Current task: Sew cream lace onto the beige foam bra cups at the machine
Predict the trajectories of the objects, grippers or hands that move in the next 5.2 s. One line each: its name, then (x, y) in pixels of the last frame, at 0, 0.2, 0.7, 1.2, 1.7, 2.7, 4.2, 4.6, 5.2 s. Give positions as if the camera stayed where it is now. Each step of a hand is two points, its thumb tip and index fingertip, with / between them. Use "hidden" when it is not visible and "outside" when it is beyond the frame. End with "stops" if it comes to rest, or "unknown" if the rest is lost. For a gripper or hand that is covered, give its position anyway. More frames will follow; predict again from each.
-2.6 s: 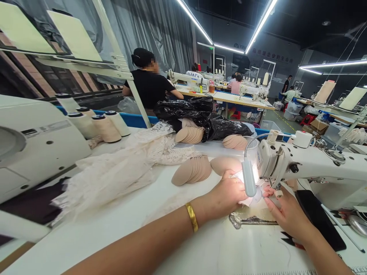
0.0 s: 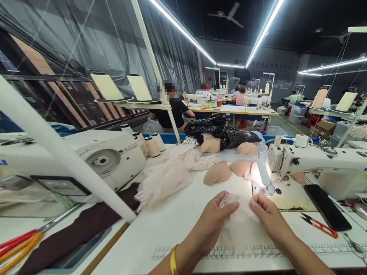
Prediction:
cream lace piece: (242, 222) (240, 223) (243, 223) (246, 229) (250, 190) (244, 193) (253, 191) (253, 187) (248, 220)
beige foam bra cup: hidden hidden (217, 174) (238, 213) (250, 186) (257, 196) (261, 191) (260, 188) (252, 213)
left hand: (242, 204)/(236, 203) (242, 203)/(234, 207) (213, 174)/(215, 175) (239, 204)/(237, 200) (243, 192)/(241, 199) (257, 201)/(257, 208) (261, 191)/(263, 196) unknown
right hand: (249, 199)/(252, 210) (252, 197)/(254, 207) (254, 193)/(253, 205) (250, 199)/(250, 205) (267, 196)/(258, 198) (276, 203)/(268, 210) (275, 197)/(266, 196) (274, 195)/(267, 196) (260, 218)/(264, 199)

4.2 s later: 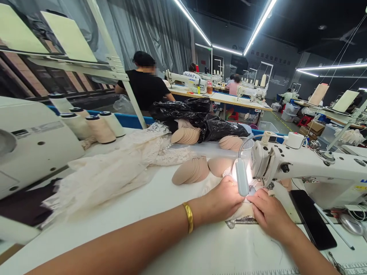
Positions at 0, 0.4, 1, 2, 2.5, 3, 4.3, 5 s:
cream lace piece: (232, 197) (233, 192) (215, 244) (219, 247) (230, 241) (236, 239) (247, 222) (245, 211)
beige foam bra cup: (241, 199) (241, 194) (223, 234) (226, 244) (240, 219) (242, 215) (251, 208) (247, 198)
right hand: (257, 206)/(246, 204) (257, 204)/(248, 204) (233, 243)/(243, 211) (240, 249)/(245, 217) (251, 209)/(244, 219) (255, 206)/(246, 209) (260, 205)/(249, 203) (260, 213)/(251, 220)

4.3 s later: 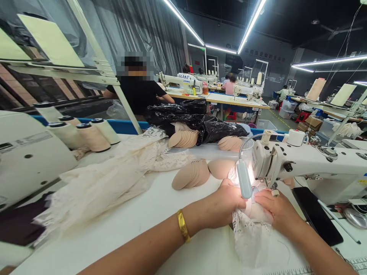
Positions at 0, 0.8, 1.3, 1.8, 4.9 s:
cream lace piece: (251, 223) (249, 212) (255, 202) (253, 203) (245, 188)
beige foam bra cup: (255, 208) (250, 198) (252, 193) (251, 193) (241, 179)
left hand: (230, 211)/(235, 219) (240, 203)/(238, 210) unknown
right hand: (264, 205)/(252, 203) (265, 213)/(255, 220) (268, 198)/(260, 198) (268, 202)/(258, 199) (264, 208)/(254, 212)

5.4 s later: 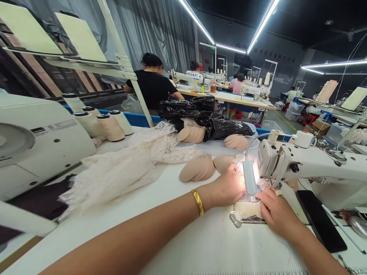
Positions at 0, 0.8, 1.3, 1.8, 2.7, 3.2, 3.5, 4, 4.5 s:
cream lace piece: (244, 177) (229, 189) (227, 190) (223, 192) hidden hidden hidden hidden hidden
beige foam bra cup: (242, 173) (229, 189) (231, 189) (225, 190) hidden hidden hidden hidden hidden
orange thread snips: hidden hidden hidden hidden (305, 252) (305, 252) (286, 249) (250, 242) (281, 227)
cream lace piece: hidden hidden hidden hidden hidden hidden hidden (221, 234) (228, 213)
left hand: (243, 186)/(241, 191) (232, 205)/(235, 213) (245, 206)/(252, 207) unknown

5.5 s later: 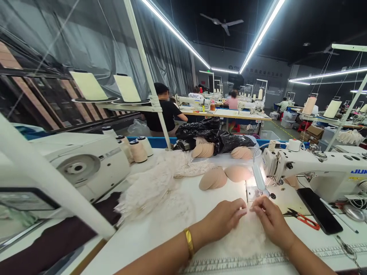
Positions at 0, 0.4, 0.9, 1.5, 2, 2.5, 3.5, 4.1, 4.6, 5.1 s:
cream lace piece: (244, 231) (232, 220) (235, 225) (238, 228) (247, 231) (239, 201) (240, 202) (238, 201) (241, 198) (249, 192)
beige foam bra cup: hidden hidden (238, 172) (235, 189) (238, 235) (240, 196) (249, 204) (252, 206) (253, 203) (256, 196)
left hand: (244, 211)/(243, 217) (239, 176)/(241, 171) (238, 174)/(239, 171) (232, 189)/(229, 192) (248, 222)/(247, 198) (226, 201)/(230, 196) (248, 211)/(246, 219) (248, 206)/(247, 216) (254, 207)/(253, 211) (260, 197)/(257, 202)
right hand: (256, 206)/(254, 213) (246, 205)/(245, 204) (246, 206)/(249, 209) (249, 199)/(248, 205) (248, 209)/(247, 204) (259, 207)/(254, 200) (263, 209)/(254, 215) (264, 208)/(260, 215) (264, 207)/(263, 216) (267, 204)/(267, 213)

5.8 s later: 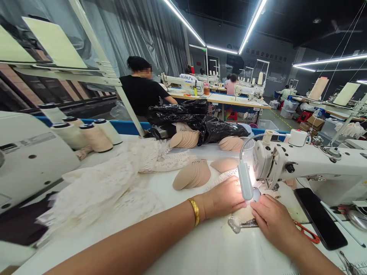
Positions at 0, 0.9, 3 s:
cream lace piece: (235, 187) (234, 198) (250, 254)
beige foam bra cup: (245, 197) (241, 201) (251, 231)
left hand: (248, 201)/(244, 204) (238, 204)/(244, 209) (230, 237)/(235, 251)
right hand: (257, 207)/(255, 216) (252, 208)/(247, 199) (262, 209)/(255, 221)

